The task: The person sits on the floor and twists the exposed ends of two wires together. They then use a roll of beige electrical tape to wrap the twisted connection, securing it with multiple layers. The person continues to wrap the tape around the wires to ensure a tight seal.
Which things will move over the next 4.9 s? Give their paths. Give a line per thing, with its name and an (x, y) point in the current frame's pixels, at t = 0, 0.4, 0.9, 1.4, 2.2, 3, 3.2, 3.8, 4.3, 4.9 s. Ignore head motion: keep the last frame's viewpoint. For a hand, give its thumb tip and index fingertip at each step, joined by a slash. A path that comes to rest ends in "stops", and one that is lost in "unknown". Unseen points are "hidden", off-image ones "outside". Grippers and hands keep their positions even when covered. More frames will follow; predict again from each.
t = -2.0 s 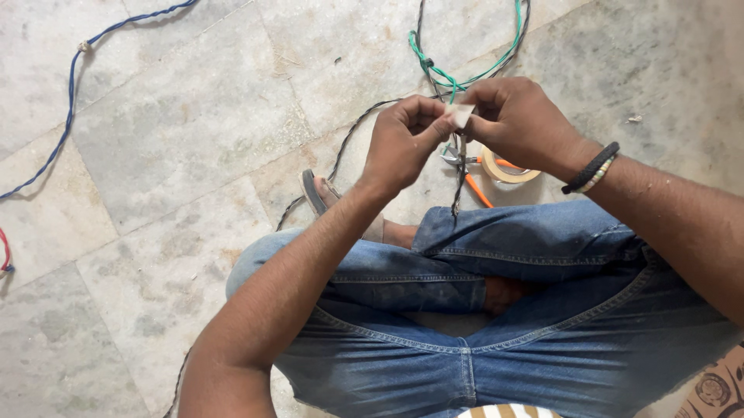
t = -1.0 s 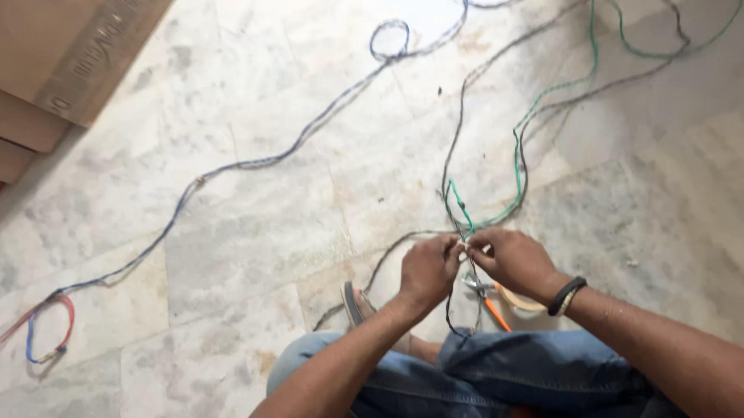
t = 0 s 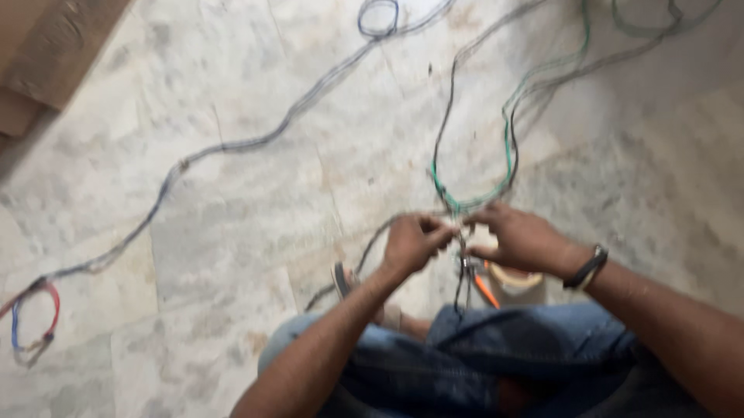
spliced green and black wires: (457, 224) (447, 212) (458, 219) (455, 217) (458, 217) (457, 205) (451, 213) stops
small strip of beige tape: (455, 228) (448, 212) (456, 222) (455, 220) (451, 218) (450, 214) (449, 223) (455, 227) (451, 219) (450, 221)
left hand: (457, 233)/(449, 240) (446, 218)/(442, 225) (460, 224)/(448, 216) (452, 224)/(455, 220) (453, 222)/(454, 226) (434, 207)/(453, 218) (446, 216)/(447, 223) (454, 225)/(446, 221) (457, 222)/(444, 230) (450, 221)/(445, 218)
right hand: (469, 258)/(467, 227) (476, 245)/(465, 209) (456, 244)/(452, 243) (462, 227)/(466, 239) (459, 224)/(463, 229) (460, 214)/(466, 212) (460, 223)/(462, 220) (456, 244)/(458, 237) (459, 221)/(460, 221) (459, 232)/(464, 230)

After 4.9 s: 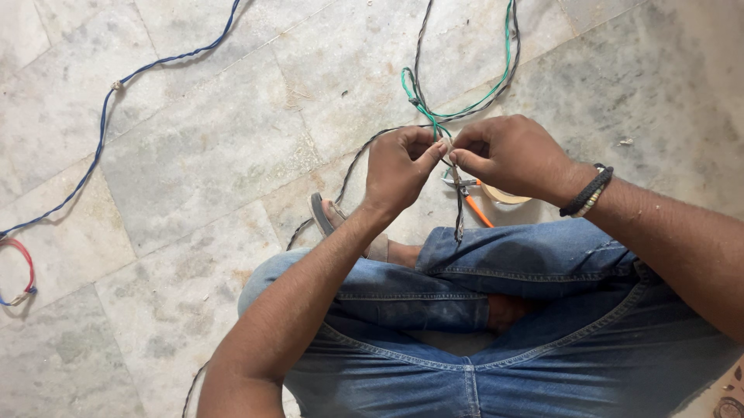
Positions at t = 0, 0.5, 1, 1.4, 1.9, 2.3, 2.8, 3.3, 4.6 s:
small strip of beige tape: (445, 145) (439, 149) (435, 146) (443, 148) (442, 142) (440, 140) (434, 132) (437, 132) (437, 143)
left hand: (445, 145)/(439, 142) (432, 146)/(434, 132) (431, 144)/(432, 129) (445, 152)/(442, 150) (442, 145)/(440, 159) (438, 139)/(436, 162) (433, 133)/(434, 153) (435, 134)/(439, 152) (445, 149)/(432, 153)
right hand: (456, 158)/(461, 156) (447, 168)/(444, 129) (443, 186)/(441, 148) (447, 161)/(439, 153) (450, 155)/(445, 153) (447, 158)/(449, 158) (449, 147)/(457, 128) (446, 137)/(446, 146) (443, 153)/(455, 151)

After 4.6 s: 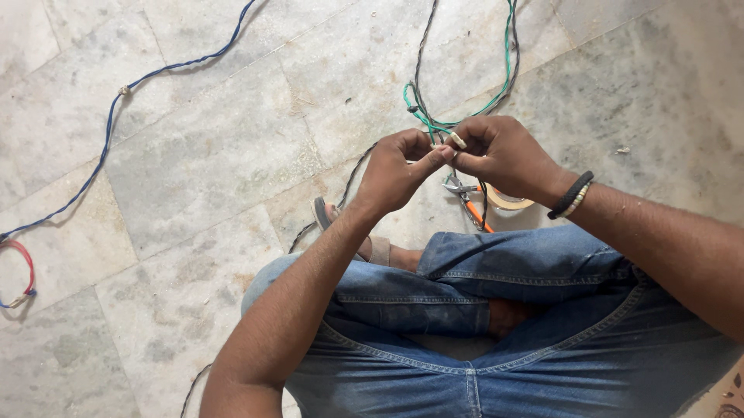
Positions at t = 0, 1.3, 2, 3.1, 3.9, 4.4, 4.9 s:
small strip of beige tape: (441, 147) (440, 144) (438, 138) (442, 147) (436, 140) (441, 132) (433, 126)
left hand: (448, 153)/(435, 157) (436, 145)/(438, 149) (441, 148)/(449, 142) (443, 149)/(439, 152) (436, 140)/(436, 144) (442, 139)/(440, 141) (435, 128)/(433, 134)
right hand: (446, 157)/(458, 156) (441, 170)/(437, 143) (454, 148)/(449, 139) (446, 155)/(457, 148) (446, 158)/(451, 154) (445, 155)/(455, 161) (447, 149)/(446, 154)

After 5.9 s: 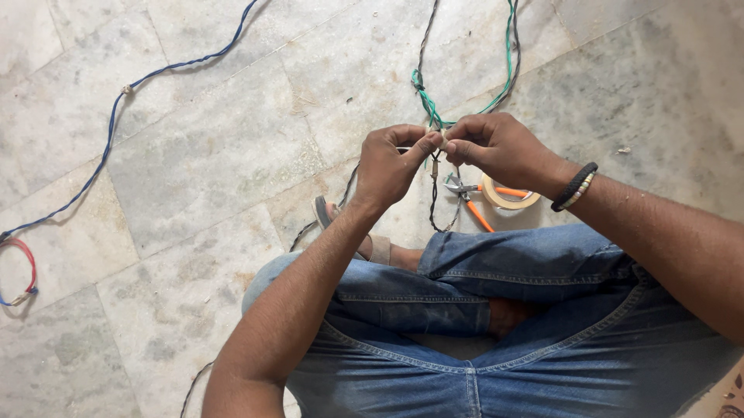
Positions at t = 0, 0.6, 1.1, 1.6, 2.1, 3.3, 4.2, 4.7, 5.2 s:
right hand: (449, 147)/(446, 149) (444, 153)/(442, 135) (450, 146)/(453, 136) (449, 145)/(460, 147) (444, 144)/(450, 158) (445, 154)/(451, 161) (445, 157)/(448, 163) (444, 159)/(446, 161) (458, 126)/(453, 151)

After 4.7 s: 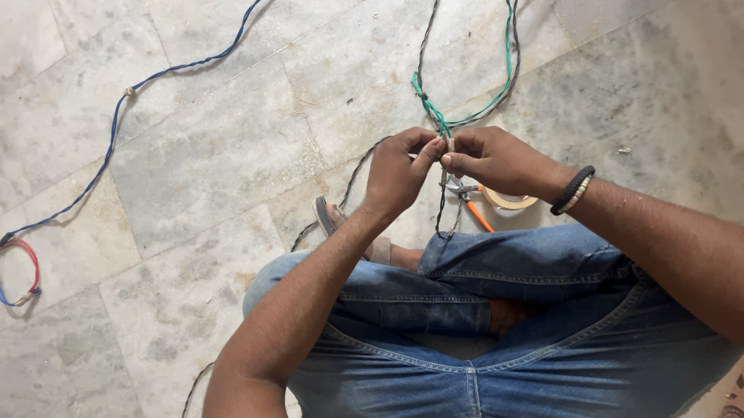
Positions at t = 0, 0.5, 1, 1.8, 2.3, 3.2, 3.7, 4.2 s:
spliced green and black wires: (448, 143) (445, 141) (441, 138) (424, 133) (421, 129) (420, 134) (414, 127) (417, 126)
roll of beige tape: (509, 197) (509, 197) (509, 197) (503, 172) (465, 132) (459, 150) (459, 133) (457, 126)
left hand: (440, 142)/(439, 143) (439, 141)/(444, 149) (436, 138)/(440, 142) (429, 129)/(428, 135) (436, 138)/(429, 123) (450, 144)/(439, 130) (433, 129)/(433, 123) (431, 131)/(432, 123)
right hand: (445, 161)/(447, 164) (458, 129)/(454, 154) (454, 139)/(459, 159) (473, 204)/(476, 196) (462, 138)/(471, 135) (457, 162)/(455, 131) (473, 137)/(469, 95) (486, 130)/(469, 84)

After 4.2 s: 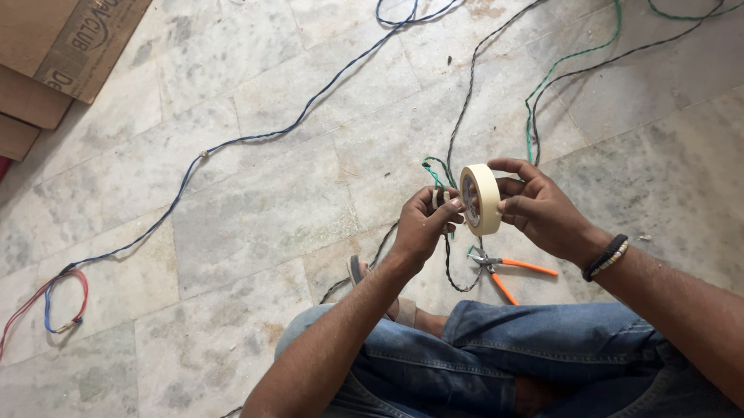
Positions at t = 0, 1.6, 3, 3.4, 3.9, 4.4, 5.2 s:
spliced green and black wires: (443, 197) (420, 225) (495, 196) (492, 199) (506, 235) (526, 264) (492, 231)
roll of beige tape: (480, 199) hidden hidden (519, 230) (458, 214) (482, 251) (474, 192)
left hand: (456, 202)/(456, 196) (432, 219)/(423, 218) (486, 211)/(489, 197) (481, 207)/(482, 205) (496, 238)/(494, 237) (510, 276)/(507, 275) (499, 244)/(496, 248)
right hand: (505, 205)/(490, 166) (417, 229)/(429, 232) (497, 205)/(496, 225) (496, 209)/(489, 228) (502, 195)/(501, 193) (510, 260)/(493, 246) (483, 220)/(490, 192)

